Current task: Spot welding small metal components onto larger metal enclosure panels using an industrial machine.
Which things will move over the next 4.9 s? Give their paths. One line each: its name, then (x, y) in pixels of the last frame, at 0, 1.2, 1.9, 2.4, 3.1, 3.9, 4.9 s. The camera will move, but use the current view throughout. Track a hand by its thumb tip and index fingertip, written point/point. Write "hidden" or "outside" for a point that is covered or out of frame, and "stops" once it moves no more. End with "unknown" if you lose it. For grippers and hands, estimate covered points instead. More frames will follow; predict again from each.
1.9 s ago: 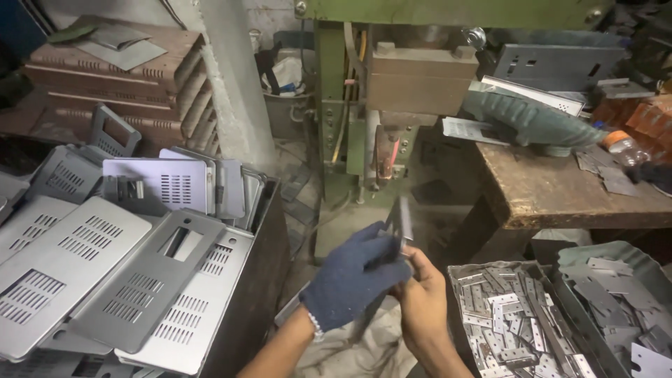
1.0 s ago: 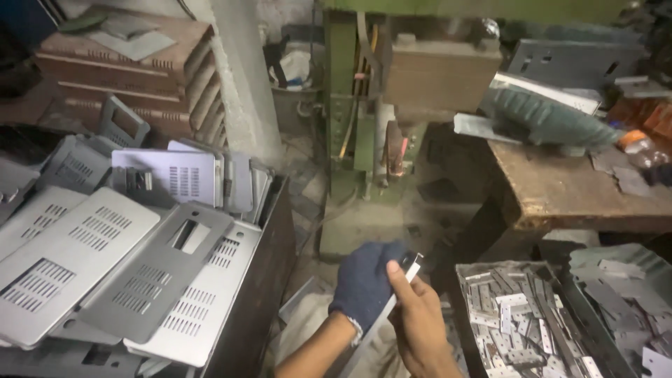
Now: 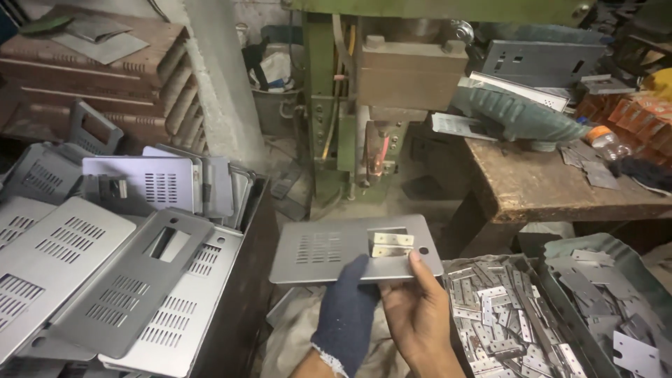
vented grey metal panel: (355, 250) (352, 239) (348, 234) (343, 233) (345, 235) (346, 179) (341, 144)
small metal hinge: (393, 245) (392, 250) (389, 252) (384, 248) (385, 247) (387, 190) hidden
left hand: (363, 272)/(368, 256) (362, 261)/(363, 249) (353, 255)/(351, 233) (347, 257)/(344, 236) (348, 255)/(349, 235) (348, 200)/(350, 192) (346, 151)/(351, 146)
right hand: (416, 256)/(404, 245) (435, 272)/(421, 262) (427, 275)/(420, 266) (426, 270)/(420, 262) (428, 263)/(419, 255) (428, 204)/(423, 199) (423, 158)/(416, 158)

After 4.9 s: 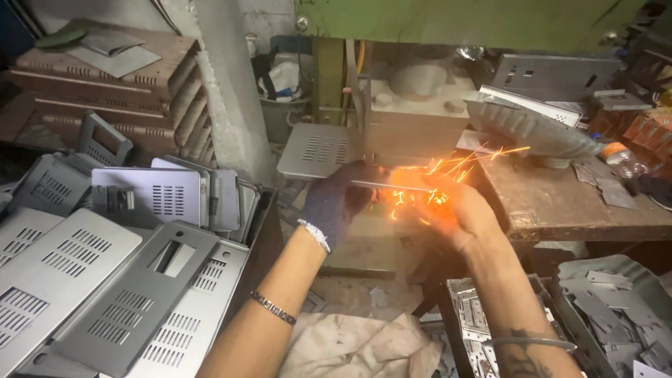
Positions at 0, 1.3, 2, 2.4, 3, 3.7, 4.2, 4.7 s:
vented grey metal panel: (352, 160) (366, 165) (349, 154) (345, 156) (344, 157) (343, 158) (338, 156) (349, 282)
small metal hinge: hidden hidden (387, 161) (379, 162) (379, 162) hidden hidden (330, 310)
left hand: (357, 167)/(361, 161) (335, 165)/(333, 157) (318, 167)/(312, 159) (308, 169)/(308, 161) (308, 168)/(307, 160) (308, 168)/(306, 160) (305, 172)/(304, 161) (338, 235)/(346, 233)
right hand: (434, 175)/(427, 174) (451, 181)/(447, 180) (432, 173)/(429, 173) (423, 175)/(419, 175) (422, 174)/(419, 175) (421, 176)/(417, 176) (443, 190)/(426, 194) (401, 255)/(383, 251)

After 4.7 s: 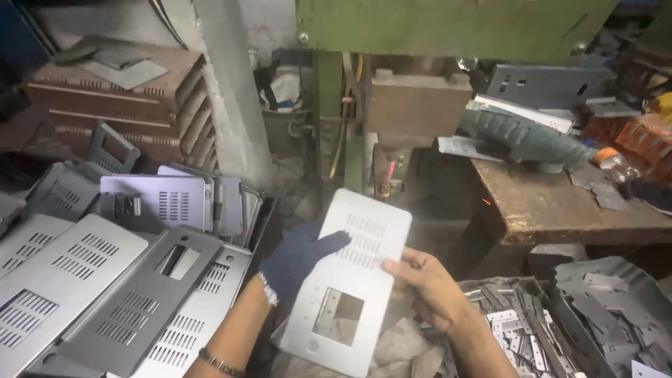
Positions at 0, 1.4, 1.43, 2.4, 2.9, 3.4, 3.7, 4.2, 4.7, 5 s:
vented grey metal panel: (346, 281) (411, 273) (410, 270) (387, 243) (390, 242) (389, 250) (395, 252) (399, 261) stops
small metal hinge: (329, 310) (376, 269) (375, 266) (354, 234) (355, 238) (354, 238) (357, 239) (360, 244) stops
small square metal plate: hidden (635, 376) (637, 374) (474, 311) (370, 270) (358, 260) (357, 259) (362, 265) stops
left hand: (335, 237)/(343, 235) (361, 307)/(370, 300) (359, 306)/(368, 300) (335, 269)/(345, 258) (330, 274)/(343, 267) (332, 278)/(346, 272) (333, 279)/(346, 273) (338, 282)/(348, 275) stops
right hand: (396, 254)/(379, 251) (614, 369)/(645, 373) (620, 375)/outside unknown

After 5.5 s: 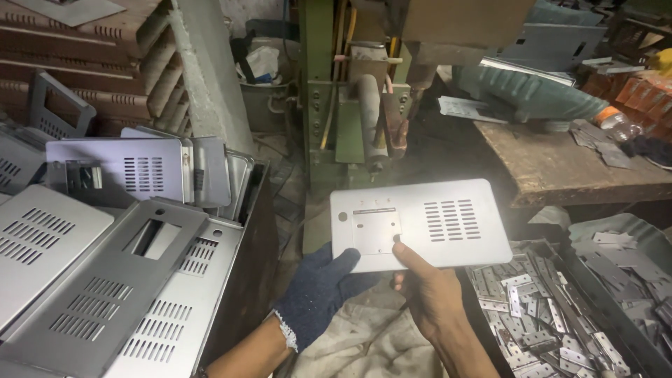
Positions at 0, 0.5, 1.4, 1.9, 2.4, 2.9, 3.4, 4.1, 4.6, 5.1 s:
vented grey metal panel: (419, 226) (419, 229) (426, 223) (461, 137) (456, 124) (451, 125) (459, 123) (458, 127) (433, 121) (434, 124)
small metal hinge: (374, 211) (375, 214) (381, 203) (410, 117) (408, 108) (409, 108) (411, 107) (395, 106) (382, 105) (396, 123)
small square metal plate: (376, 233) (378, 237) (383, 229) (411, 135) (410, 126) (406, 126) (413, 125) (415, 128) (385, 123) (386, 125)
left hand: (351, 251)/(367, 244) (354, 249)/(367, 242) (361, 240)/(371, 234) (392, 149)/(401, 149) (392, 130)/(396, 129) (386, 130)/(390, 129) (392, 129)/(395, 131) (389, 135)/(393, 135) (363, 131)/(367, 133) (363, 133)/(369, 135)
right hand: (398, 246)/(405, 234) (400, 251)/(409, 234) (407, 245)/(415, 229) (444, 154)/(449, 148) (441, 134)/(445, 133) (436, 133)/(439, 131) (444, 133)/(446, 132) (442, 135)/(444, 134) (417, 132)/(422, 130) (417, 134)/(420, 132)

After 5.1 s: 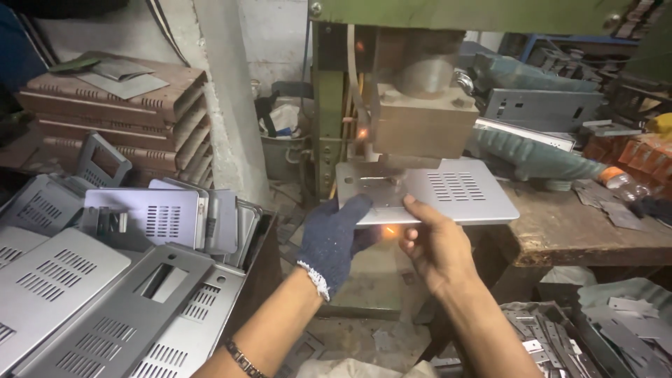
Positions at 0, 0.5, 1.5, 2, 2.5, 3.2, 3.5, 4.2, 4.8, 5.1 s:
vented grey metal panel: (425, 192) (449, 232) hidden hidden hidden hidden hidden hidden hidden hidden
small metal hinge: (391, 191) (403, 210) hidden hidden hidden hidden hidden hidden hidden hidden
small square metal plate: (382, 192) (403, 238) hidden hidden hidden hidden hidden hidden hidden hidden
vented grey metal panel: (121, 320) (121, 320) (146, 322) (168, 279) (322, 332) (385, 281) (370, 284) (359, 281) (336, 294) (343, 296)
small metal hinge: hidden hidden hidden hidden hidden hidden (539, 370) (514, 352) (421, 292) (409, 301)
left hand: (361, 199)/(368, 200) (380, 252)/(388, 241) (196, 264)/(177, 247) (182, 279)/(176, 258) (312, 285)/(314, 269) (341, 297)/(345, 276) (334, 300)/(342, 287) (325, 300)/(330, 288) (316, 298)/(336, 282) (323, 295)/(344, 288)
right hand: (411, 201)/(414, 198) (432, 257)/(431, 236) unknown

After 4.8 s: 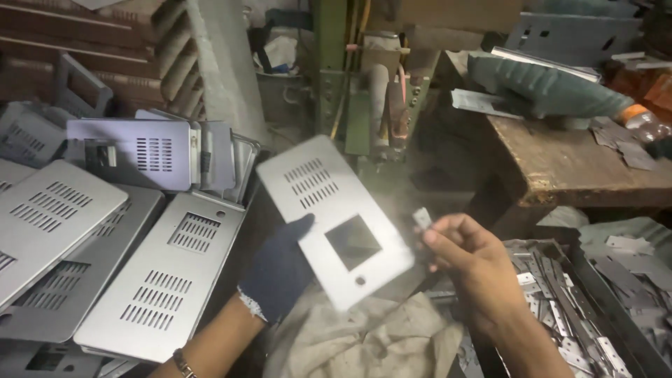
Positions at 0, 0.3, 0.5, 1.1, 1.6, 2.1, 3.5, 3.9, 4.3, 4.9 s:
vented grey metal panel: (334, 220) (343, 223) (342, 218) (337, 215) (341, 204) (342, 209) (326, 194) (322, 191) (323, 188) (369, 123)
small metal hinge: (423, 222) (411, 230) (411, 226) (405, 224) (370, 231) (370, 234) (359, 214) (355, 212) (360, 209) (410, 134)
left hand: (313, 227)/(334, 212) (321, 225)/(342, 218) (329, 234)/(346, 221) (332, 241)/(347, 226) (339, 248)/(351, 225) (339, 247)/(349, 227) (311, 218)/(327, 208) (306, 217)/(324, 205) (308, 217)/(323, 207) (356, 143)/(366, 143)
right hand: (430, 235)/(435, 230) (413, 233)/(413, 202) (408, 232)/(406, 206) (407, 230)/(401, 200) (379, 245)/(373, 208) (379, 248)/(373, 205) (394, 249)/(388, 239) (393, 246)/(385, 239) (402, 242)/(393, 234) (458, 167)/(452, 161)

